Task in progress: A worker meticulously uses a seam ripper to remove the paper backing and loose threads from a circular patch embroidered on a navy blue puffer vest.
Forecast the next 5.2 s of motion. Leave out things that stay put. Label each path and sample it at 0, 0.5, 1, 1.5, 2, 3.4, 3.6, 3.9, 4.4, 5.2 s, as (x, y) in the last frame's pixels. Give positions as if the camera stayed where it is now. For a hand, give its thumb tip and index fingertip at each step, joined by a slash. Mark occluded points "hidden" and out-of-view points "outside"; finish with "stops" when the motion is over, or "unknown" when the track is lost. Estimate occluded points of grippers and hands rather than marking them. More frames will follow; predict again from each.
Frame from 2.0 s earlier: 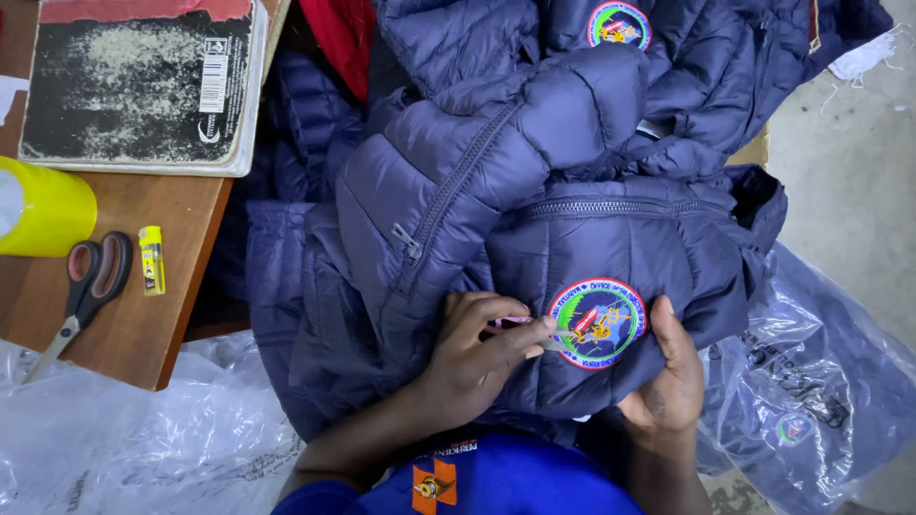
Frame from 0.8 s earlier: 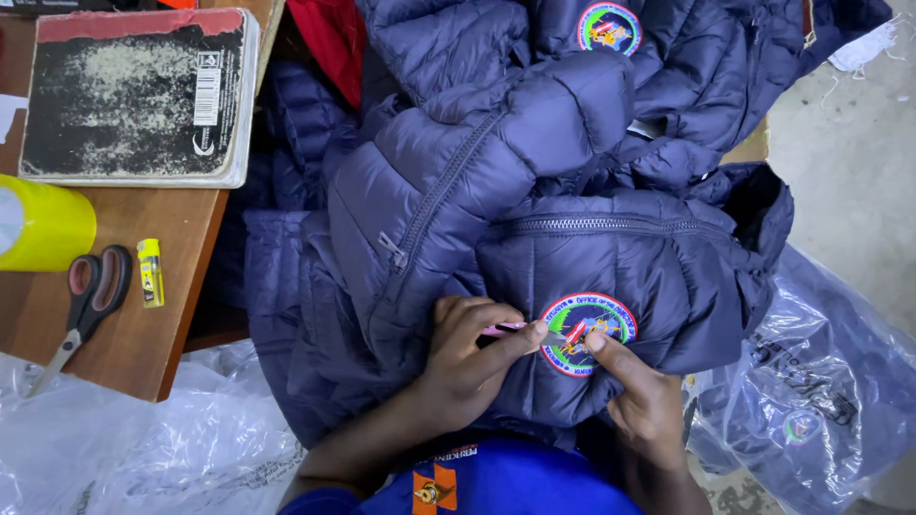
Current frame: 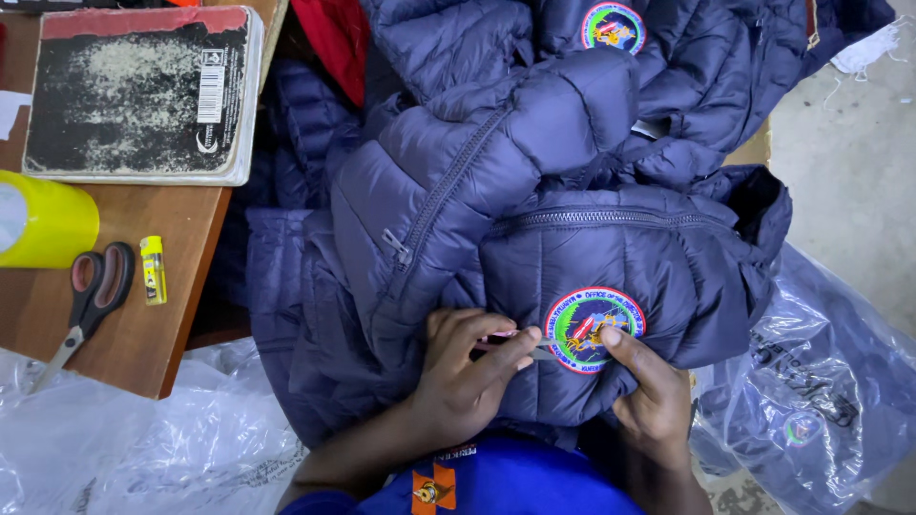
pink-handled thread snips: (517, 342) (519, 345) (521, 344) (516, 333) (521, 334) (547, 310) stops
left hand: (528, 355)/(535, 334) (530, 357)/(541, 339) (524, 354)/(545, 345) (520, 340)/(527, 327) (526, 336)/(533, 324) (553, 326)/(574, 310) (560, 328)/(579, 307) (555, 327)/(574, 308) (562, 329)/(580, 311) (546, 312)/(573, 303)
right hand: (597, 371)/(610, 334) (596, 373)/(606, 336) (593, 371)/(605, 334) (585, 372)/(603, 336) (591, 372)/(605, 335) (639, 329)/(606, 299) (617, 357)/(625, 326) (618, 359)/(634, 333) (613, 360)/(632, 330) (606, 363)/(625, 332)

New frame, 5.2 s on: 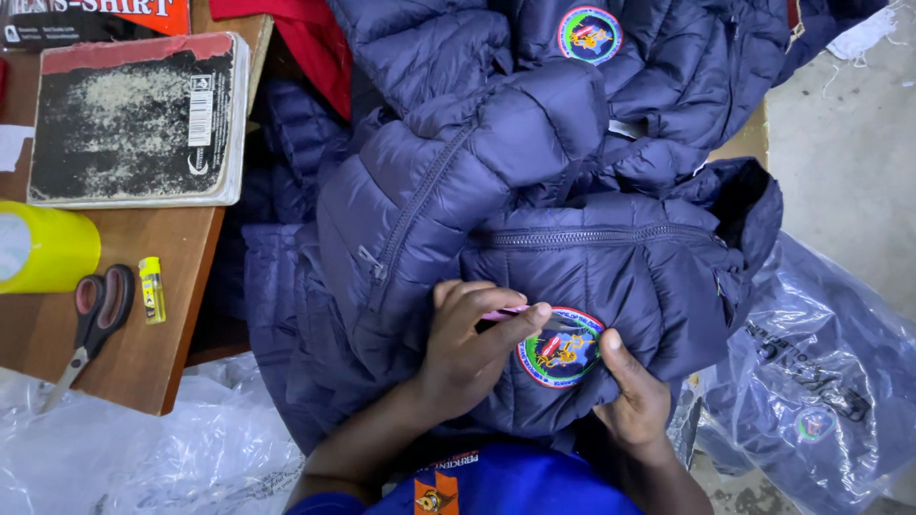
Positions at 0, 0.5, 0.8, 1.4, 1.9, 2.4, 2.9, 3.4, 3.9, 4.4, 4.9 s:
pink-handled thread snips: (518, 313) (522, 312) (529, 322) (532, 326) (528, 324) (531, 323) (529, 322) stops
left hand: (520, 319)/(543, 309) (539, 326)/(544, 307) (535, 348)/(546, 324) (536, 342)/(549, 324) (539, 342)/(546, 319) (543, 340)/(550, 317) (534, 341)/(549, 320) (528, 336)/(552, 324) (523, 330)/(549, 316) stops
right hand: (591, 366)/(606, 336) (600, 381)/(620, 336) (604, 369)/(632, 330) (590, 365)/(610, 329) (582, 372)/(615, 328) (583, 374)/(613, 330) (581, 367)/(612, 329) (582, 355)/(604, 329) stops

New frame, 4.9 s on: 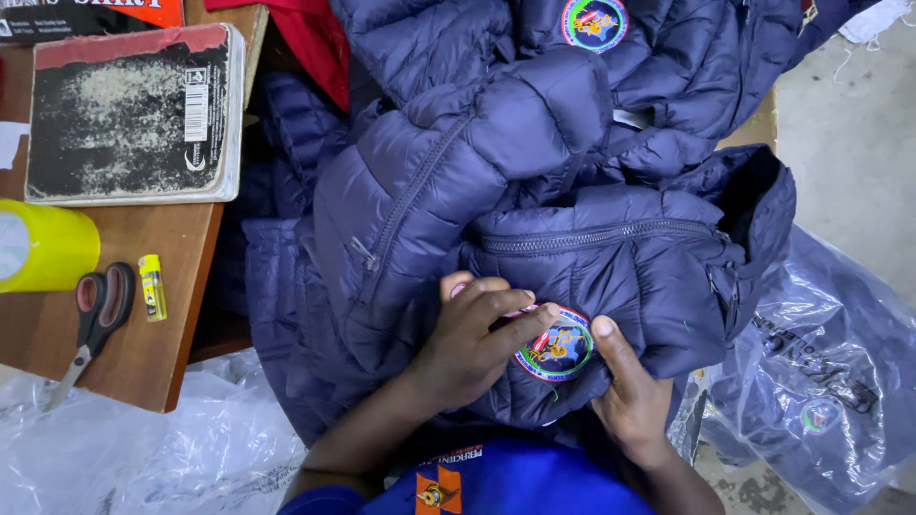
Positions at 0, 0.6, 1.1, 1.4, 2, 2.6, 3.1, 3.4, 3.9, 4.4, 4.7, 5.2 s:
navy puffer vest with round patch: (522, 282) (524, 279) (527, 278) (529, 260) (530, 264) (528, 267) stops
left hand: (525, 325)/(554, 313) (526, 315)/(550, 308) (527, 315)/(552, 307) (541, 332)/(548, 303) (545, 326)/(563, 308) (530, 321)/(558, 319) (532, 324)/(559, 316) (544, 330)/(565, 316) (548, 328)/(568, 313) (547, 329)/(560, 305) (556, 344)/(565, 315) (548, 333)/(556, 307)
right hand: (580, 363)/(601, 328) (584, 365)/(608, 327) (588, 360)/(610, 327) (598, 356)/(633, 307) (623, 312)/(617, 265) (621, 303)/(616, 260) (617, 312)/(616, 268) (619, 316)/(620, 272) (614, 316)/(620, 278) (614, 313)/(621, 272) (609, 315)/(612, 280) (607, 315)/(612, 279)

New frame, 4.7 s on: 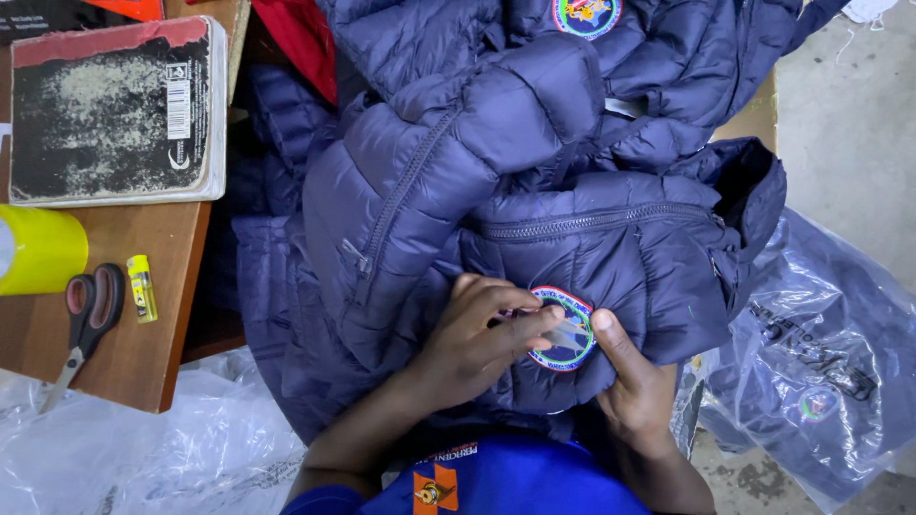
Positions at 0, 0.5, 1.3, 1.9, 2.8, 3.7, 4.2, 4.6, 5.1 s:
pink-handled thread snips: (534, 320) (529, 322) (515, 317) (522, 318) (527, 323) (509, 294) (544, 356) (507, 349) (488, 357)
navy puffer vest with round patch: (521, 267) (521, 270) (518, 268) (520, 269) (517, 270) (513, 248) (518, 237) (526, 230) (529, 235)
left hand: (548, 342)/(557, 314) (540, 333)/(547, 306) (522, 319)/(533, 309) (524, 330)/(531, 305) (538, 330)/(550, 315) (502, 307)/(500, 279) (540, 372)/(596, 346) (534, 356)/(515, 283) (519, 355)/(538, 314)
right hand: (602, 314)/(606, 276) (600, 313)/(605, 275) (602, 307)/(602, 261) (602, 314)/(607, 272) (589, 343)/(597, 306) (617, 300)/(568, 272) (641, 288)/(580, 270) (597, 363)/(604, 286) (556, 348)/(574, 298)

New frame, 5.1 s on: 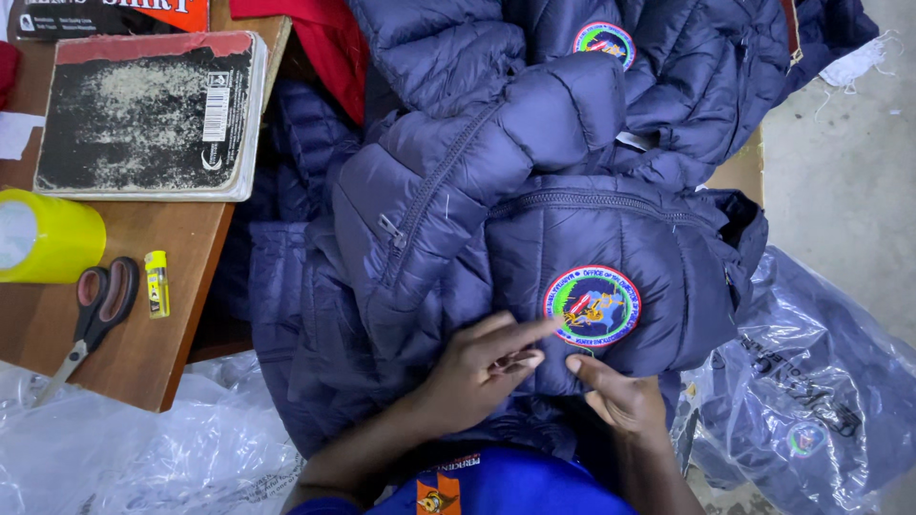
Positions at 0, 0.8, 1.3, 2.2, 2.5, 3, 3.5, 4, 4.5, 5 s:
pink-handled thread snips: (510, 360) (505, 312) (522, 343) (525, 337) (521, 337) (527, 349) stops
left hand: (539, 360)/(559, 321) (533, 322)/(523, 284) (531, 361)/(524, 307) (534, 345)/(533, 305) (528, 349)/(529, 308) (530, 362)/(530, 331) (530, 366)/(530, 329) (527, 358)/(527, 324) (524, 359)/(526, 329) (523, 364)/(524, 332)
right hand: (567, 361)/(585, 314) (570, 355)/(588, 315) (575, 345)/(590, 313) (579, 341)/(595, 303) (583, 344)/(615, 298) (563, 359)/(586, 313) (565, 359)/(577, 324) (561, 363)/(583, 314) (560, 364)/(597, 303) (563, 364)/(593, 308)

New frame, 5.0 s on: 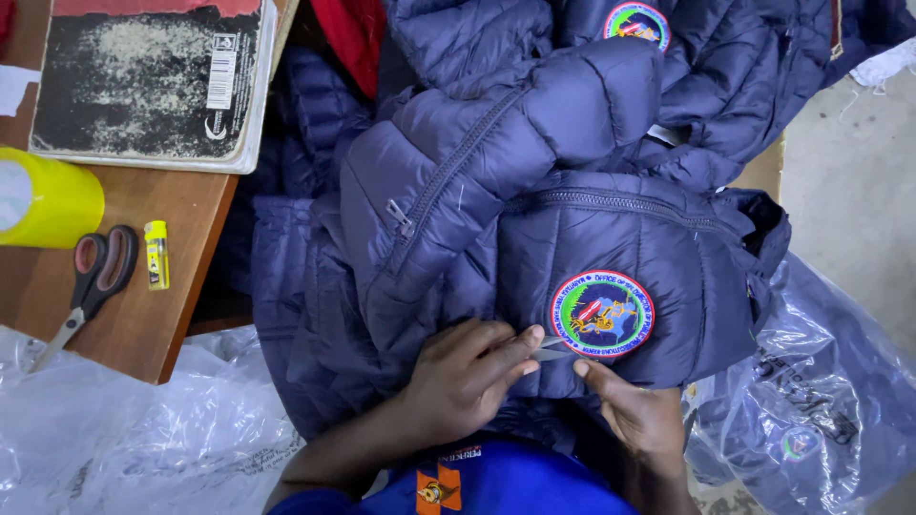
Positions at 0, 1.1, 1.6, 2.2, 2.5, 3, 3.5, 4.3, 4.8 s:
pink-handled thread snips: (535, 351) (532, 346) (527, 345) (545, 335) (540, 335) (535, 342) (520, 366) (533, 353) (523, 333)
navy puffer vest with round patch: (558, 250) (555, 252) (558, 254) (552, 251) (554, 258) (554, 254) (550, 243) (547, 234) (543, 235)
left hand: (535, 364)/(538, 332) (529, 353)/(536, 332) (525, 357)/(527, 331) (549, 352)/(558, 320) (543, 350)/(554, 325) (540, 359)/(550, 327) (522, 377)/(510, 354) (557, 368)/(543, 324) (517, 335)/(525, 326)
right hand: (573, 364)/(607, 306) (570, 363)/(595, 317) (577, 363)/(595, 326) (566, 364)/(578, 332) (572, 375)/(580, 341) (567, 375)/(586, 330) (571, 374)/(561, 354) (552, 350)/(569, 325) (543, 347)/(560, 326)

